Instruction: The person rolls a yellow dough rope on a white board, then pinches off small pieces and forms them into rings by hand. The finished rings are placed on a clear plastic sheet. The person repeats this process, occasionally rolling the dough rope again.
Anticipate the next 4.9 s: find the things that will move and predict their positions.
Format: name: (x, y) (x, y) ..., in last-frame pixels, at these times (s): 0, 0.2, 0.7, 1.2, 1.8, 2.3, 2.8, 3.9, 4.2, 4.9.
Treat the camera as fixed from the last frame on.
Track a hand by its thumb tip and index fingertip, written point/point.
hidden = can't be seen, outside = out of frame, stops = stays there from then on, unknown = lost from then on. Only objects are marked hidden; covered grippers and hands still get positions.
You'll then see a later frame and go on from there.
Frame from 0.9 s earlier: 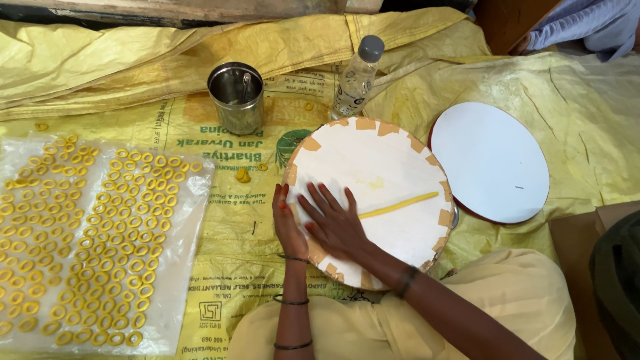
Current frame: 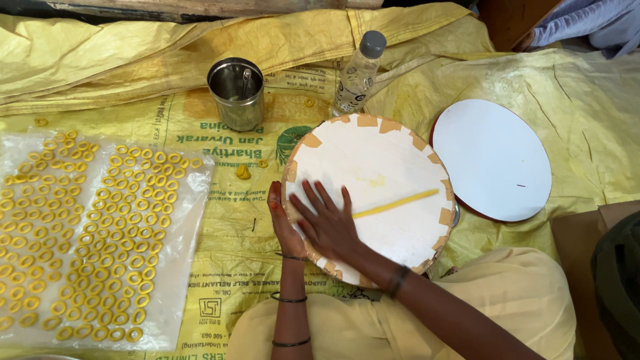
yellow dough rope: (376, 210) (362, 187) (376, 207) (363, 180) (381, 220) (361, 182) (382, 214) (374, 192) (364, 185) (370, 186)
left hand: (270, 203)/(274, 182) (271, 201)/(268, 180) (274, 202)/(269, 181) (274, 202)/(271, 183) (284, 203)/(275, 181) (318, 203)/(288, 176) (320, 203)/(289, 176) stops
right hand: (300, 222)/(293, 195) (285, 174)/(284, 148) (337, 215)/(334, 187) (321, 156)/(318, 132) (376, 225)/(373, 195) (340, 150)/(342, 123) (386, 203)/(380, 178) (372, 165)/(372, 139) (376, 146)/(375, 122) (387, 146)/(386, 122)

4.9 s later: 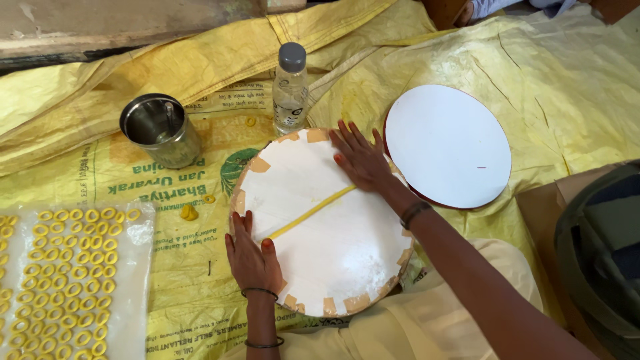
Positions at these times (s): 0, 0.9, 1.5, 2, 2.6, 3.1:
yellow dough rope: (326, 201) (343, 226) (340, 227) (320, 201) (337, 231) (323, 210)
left hand: (266, 238)/(233, 213) (222, 254)/(221, 219) (223, 252)/(222, 217) (222, 251)/(221, 215) (222, 255)/(220, 218) (219, 256)/(214, 220)
right hand: (335, 157)/(331, 132) (289, 246)/(281, 213) (285, 252)/(274, 219) (246, 194)/(242, 163) (268, 268)/(256, 236) (237, 240)/(225, 210)

